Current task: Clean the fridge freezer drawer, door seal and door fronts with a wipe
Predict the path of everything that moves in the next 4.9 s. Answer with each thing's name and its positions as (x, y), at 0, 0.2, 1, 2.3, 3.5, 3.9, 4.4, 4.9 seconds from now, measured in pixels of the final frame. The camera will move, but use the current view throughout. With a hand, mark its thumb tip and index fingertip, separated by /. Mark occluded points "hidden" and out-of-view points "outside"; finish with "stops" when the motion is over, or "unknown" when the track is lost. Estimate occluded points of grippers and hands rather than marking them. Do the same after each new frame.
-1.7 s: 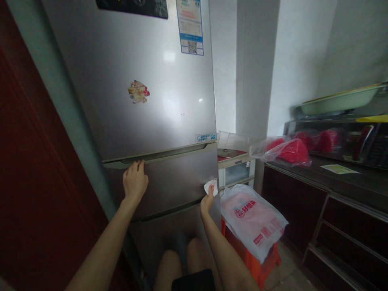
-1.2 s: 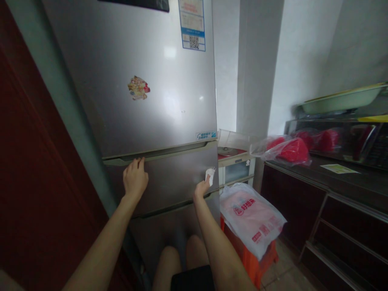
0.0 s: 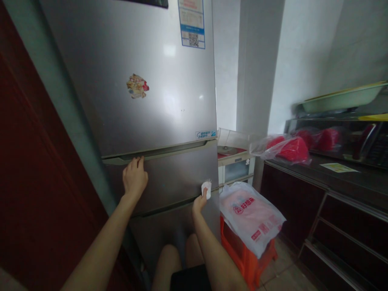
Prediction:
white cleaning wipe: (207, 190) (204, 179) (200, 168) (199, 162) (220, 152) (215, 149) (187, 155) (212, 147)
right hand: (202, 190)/(204, 186) (196, 178)/(202, 175) (195, 179)/(198, 165) (195, 171)/(195, 158) (217, 163)/(218, 150) (214, 162)/(215, 147) (189, 165)/(182, 153) (217, 155)/(209, 145)

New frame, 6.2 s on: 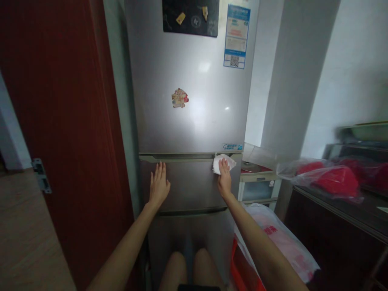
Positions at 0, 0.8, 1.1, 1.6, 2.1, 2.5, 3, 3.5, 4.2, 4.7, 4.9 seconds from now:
white cleaning wipe: (224, 164) (154, 162) (150, 163) (172, 166) (197, 164) (171, 168) (173, 173) (172, 177) (147, 166) (145, 164) (145, 176)
right hand: (223, 173)/(219, 160) (155, 169)/(150, 160) (150, 169)/(144, 163) (177, 170)/(167, 166) (199, 170)/(190, 165) (177, 173)/(167, 169) (177, 174)/(173, 172) (179, 173)/(182, 180) (151, 169)/(145, 167) (149, 171)/(141, 166) (146, 181)/(140, 177)

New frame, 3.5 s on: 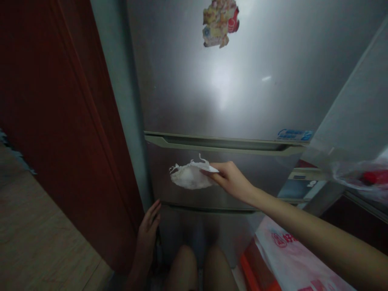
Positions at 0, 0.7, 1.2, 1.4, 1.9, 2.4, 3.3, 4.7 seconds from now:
white cleaning wipe: (193, 175) (156, 151) (153, 149) (153, 164) (162, 197) (151, 154) (164, 192) (162, 190)
left hand: (159, 212)/(159, 202) (162, 235)/(165, 224) (161, 241)/(165, 231) (160, 244)/(164, 234) (158, 254)/(164, 244) (160, 254)/(165, 243) (148, 229)/(151, 217) (148, 236)/(152, 223)
right hand: (204, 171)/(208, 181) (161, 157)/(152, 153) (158, 159)/(147, 151) (155, 172)/(147, 164) (163, 205)/(158, 202) (156, 161)/(146, 155) (166, 202)/(162, 197) (165, 199)/(164, 198)

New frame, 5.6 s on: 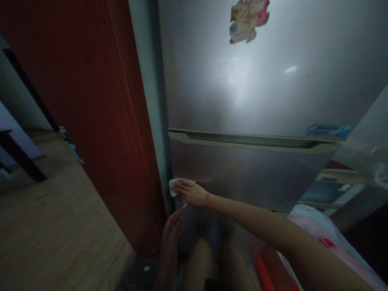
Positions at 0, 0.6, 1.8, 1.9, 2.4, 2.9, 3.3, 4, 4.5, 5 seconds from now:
white cleaning wipe: (180, 188) (186, 152) (189, 174) (190, 159) (187, 179) (192, 176) (192, 163) (196, 172) (197, 170) (199, 198)
left hand: (176, 221)/(177, 214) (182, 225)/(183, 216) (184, 228)/(185, 219) (186, 227)/(187, 219) (182, 207)/(180, 201) (178, 218)/(177, 208) (182, 224)/(182, 215) (182, 229)/(183, 218) (184, 229)/(185, 219) (186, 231)/(187, 221)
right hand: (181, 197)/(174, 191) (188, 161)/(179, 157) (192, 183)/(187, 179) (192, 169)/(187, 166) (188, 188)/(182, 181) (196, 185)/(190, 181) (193, 172)/(186, 165) (199, 181)/(193, 178) (199, 178)/(191, 172) (202, 206)/(196, 203)

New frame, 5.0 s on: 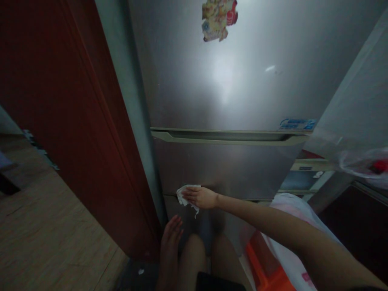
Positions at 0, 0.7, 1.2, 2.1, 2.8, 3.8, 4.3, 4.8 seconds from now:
white cleaning wipe: (188, 196) (185, 154) (191, 197) (196, 176) (205, 169) (213, 198) (200, 213) (207, 220)
left hand: (175, 229)/(176, 220) (179, 228)/(180, 219) (180, 227)/(180, 218) (184, 227)/(183, 219) (186, 226)/(186, 218) (190, 226)/(189, 218) (191, 217)/(188, 207) (205, 210)/(207, 211)
right hand: (191, 204)/(185, 201) (189, 164)/(179, 158) (192, 204)/(186, 199) (197, 185)/(190, 179) (210, 177)/(200, 172) (216, 206)/(208, 202) (213, 211)/(204, 208) (209, 209)/(208, 208)

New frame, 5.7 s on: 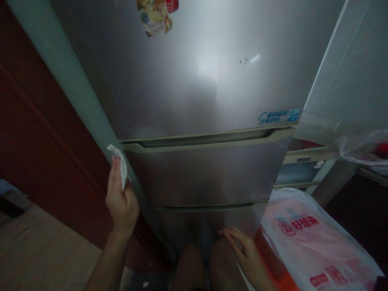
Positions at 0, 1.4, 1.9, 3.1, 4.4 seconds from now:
white cleaning wipe: (120, 166) (275, 147) (264, 186) (282, 160) (265, 161)
left hand: (127, 179)/(123, 164) (274, 158)/(292, 147) (263, 195)/(273, 192) (282, 169)/(296, 165) (262, 170)/(275, 163)
right hand: (225, 235)/(217, 234) (261, 278)/(252, 270) (278, 228)/(272, 220) (268, 241)/(263, 235) (274, 210)/(270, 202)

